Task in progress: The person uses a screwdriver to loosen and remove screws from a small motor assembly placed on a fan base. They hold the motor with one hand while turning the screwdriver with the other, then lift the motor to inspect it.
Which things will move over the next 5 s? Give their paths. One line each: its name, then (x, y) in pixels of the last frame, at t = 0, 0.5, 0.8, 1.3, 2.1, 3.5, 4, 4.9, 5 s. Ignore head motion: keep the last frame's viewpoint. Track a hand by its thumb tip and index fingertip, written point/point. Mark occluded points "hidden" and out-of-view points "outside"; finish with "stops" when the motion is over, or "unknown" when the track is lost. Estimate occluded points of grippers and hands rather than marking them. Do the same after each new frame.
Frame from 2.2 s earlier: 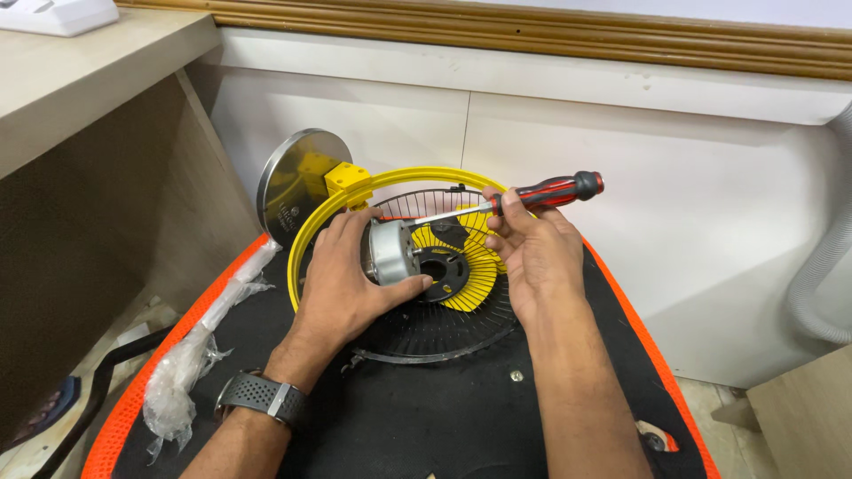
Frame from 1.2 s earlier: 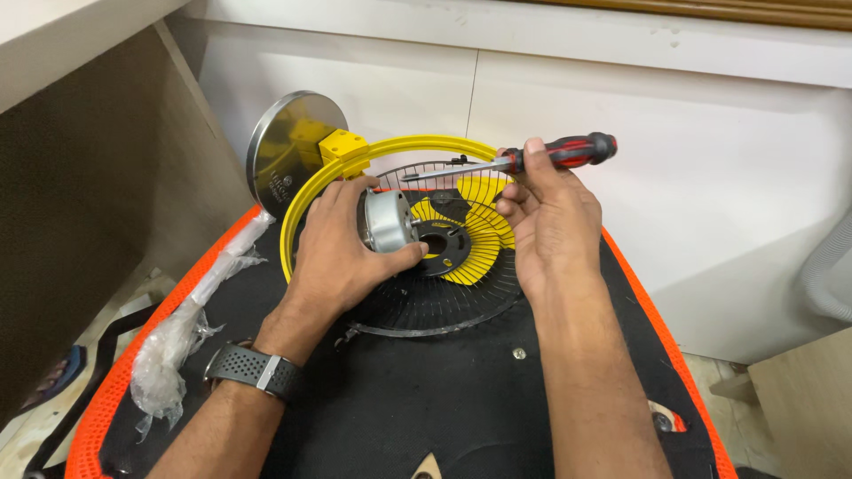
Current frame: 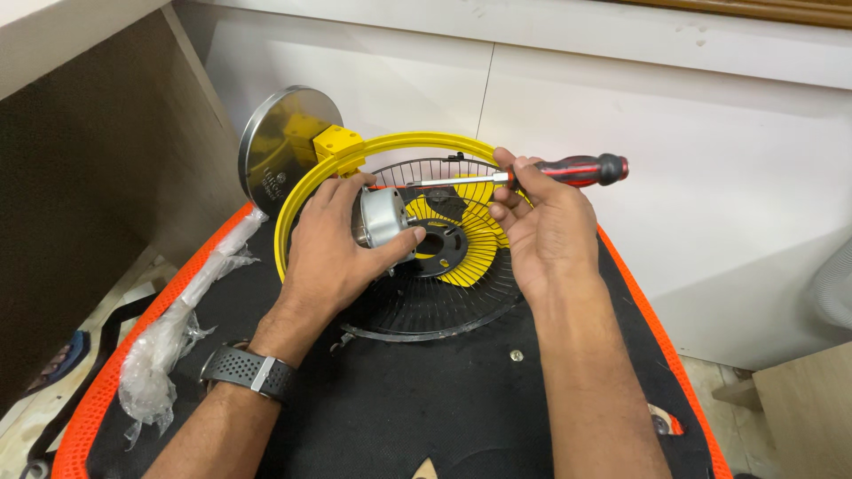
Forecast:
red and black screwdriver: (522, 176) (521, 171) (518, 167) (521, 164) (519, 153) (513, 167) (508, 171) (502, 173) (499, 171)
right hand: (525, 155)/(520, 155) (526, 160)/(529, 153) (532, 139)/(520, 158) (531, 145)/(524, 150) (533, 145)/(527, 146) (525, 152)/(521, 153) (523, 160)/(513, 160) (512, 164)/(510, 158) (512, 159)/(505, 159)

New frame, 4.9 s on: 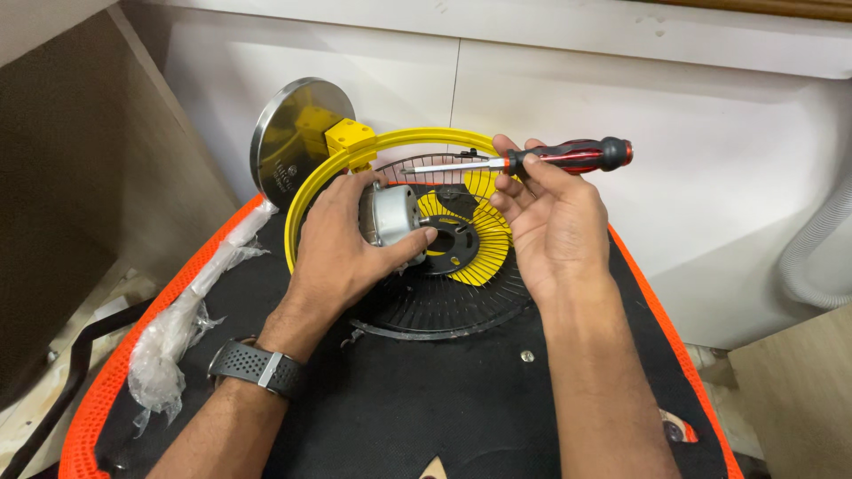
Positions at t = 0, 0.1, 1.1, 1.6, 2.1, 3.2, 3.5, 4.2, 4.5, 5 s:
red and black screwdriver: (519, 162) (516, 160) (516, 159) (513, 156) (508, 157) (514, 166) (502, 171) stops
left hand: (428, 238)/(374, 177) (428, 238)/(374, 177) (426, 237)/(376, 175) (424, 236)/(375, 175) (426, 238)/(379, 167) (417, 226)/(378, 172) (415, 226)/(376, 172) (411, 230)/(380, 177) (406, 236)/(383, 172) (402, 236)/(391, 173)
right hand: (531, 153)/(527, 148) (531, 148)/(521, 149) (534, 145)/(526, 152) (530, 145)/(526, 152) (522, 140)/(516, 148) (533, 154)/(518, 158) (514, 162)/(503, 159) (511, 160)/(507, 159) stops

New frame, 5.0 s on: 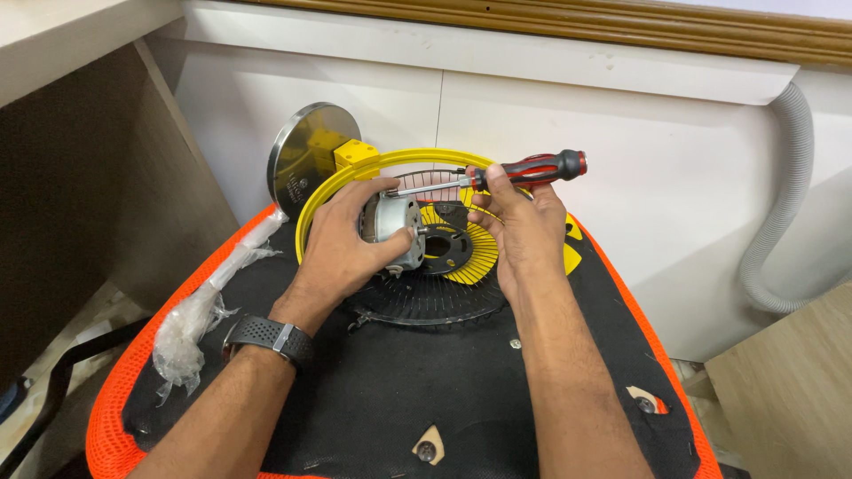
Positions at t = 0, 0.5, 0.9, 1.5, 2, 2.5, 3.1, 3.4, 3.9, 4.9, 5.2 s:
left hand: (405, 235)/(394, 183) (405, 236)/(394, 187) (406, 234)/(394, 188) (420, 236)/(398, 190) (417, 237)/(389, 188) (416, 233)/(381, 193) stops
right hand: (493, 168)/(498, 171) (502, 163)/(497, 158) (493, 161)/(501, 169) (505, 162)/(513, 175) (500, 160)/(509, 160) (508, 162)/(509, 151) (501, 163)/(508, 167) (493, 161)/(507, 163) (494, 165)/(502, 154) (491, 162)/(494, 167) (488, 169)/(502, 170)

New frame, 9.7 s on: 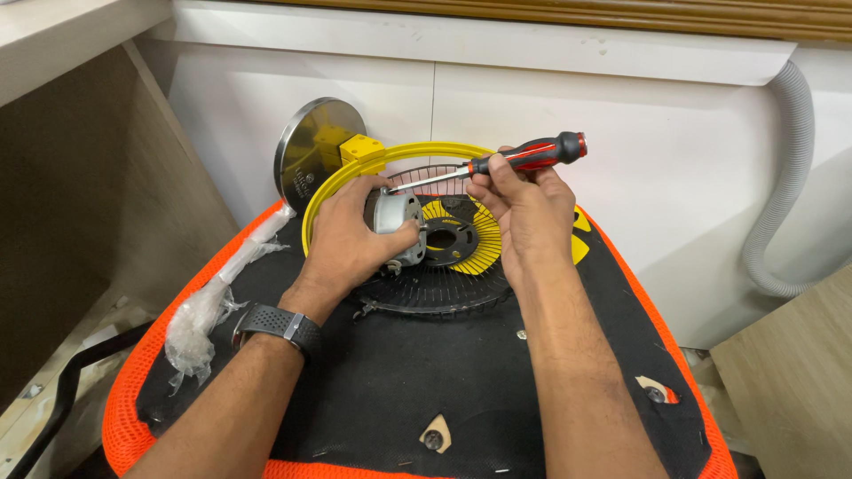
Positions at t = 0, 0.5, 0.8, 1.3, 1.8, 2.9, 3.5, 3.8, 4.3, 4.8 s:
red and black screwdriver: (487, 165) (486, 168) (487, 173) (487, 177) (489, 166) (485, 170) (487, 169) (485, 174) (488, 174) (487, 188)
left hand: (413, 226)/(387, 185) (412, 227)/(389, 185) (413, 227)/(389, 185) (412, 226)/(385, 187) (418, 214)/(369, 189) (413, 216)/(379, 187) (414, 216)/(391, 184) (412, 215)/(397, 179) (413, 216)/(394, 185) (413, 215)/(393, 188)
right hand: (496, 154)/(502, 156) (494, 154)/(501, 158) (493, 159)/(501, 156) (495, 145)/(503, 167) (509, 160)/(524, 151) (486, 162)/(505, 162) (482, 165)/(494, 162) (479, 162)/(487, 169) (572, 111)/(547, 141) (563, 154)/(542, 173)

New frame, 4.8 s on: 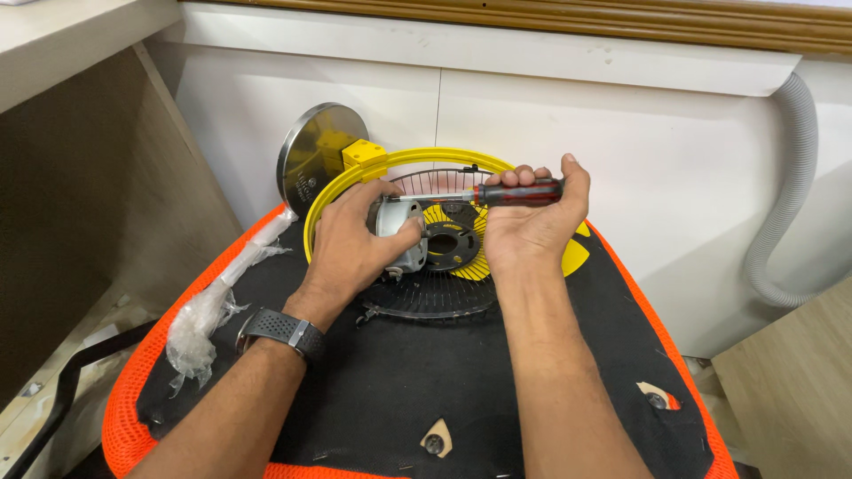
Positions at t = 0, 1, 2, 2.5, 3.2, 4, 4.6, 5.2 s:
red and black screwdriver: (490, 194) (396, 219) (491, 189) (490, 189) (492, 189) (498, 188) (493, 168) (495, 173)
left hand: (417, 222)/(397, 194) (404, 222)/(387, 203) (421, 227)/(386, 190) (417, 228)/(389, 191) (418, 228)/(392, 186) (429, 204)/(408, 198) (416, 217)/(400, 187) (415, 217)/(401, 186)
right hand: (567, 161)/(546, 181) (387, 143)/(397, 193) (513, 169)/(539, 166) (515, 168)/(539, 166) (513, 171)/(538, 168) (505, 177)/(517, 177) (534, 156)/(544, 151) (538, 134)/(553, 178)

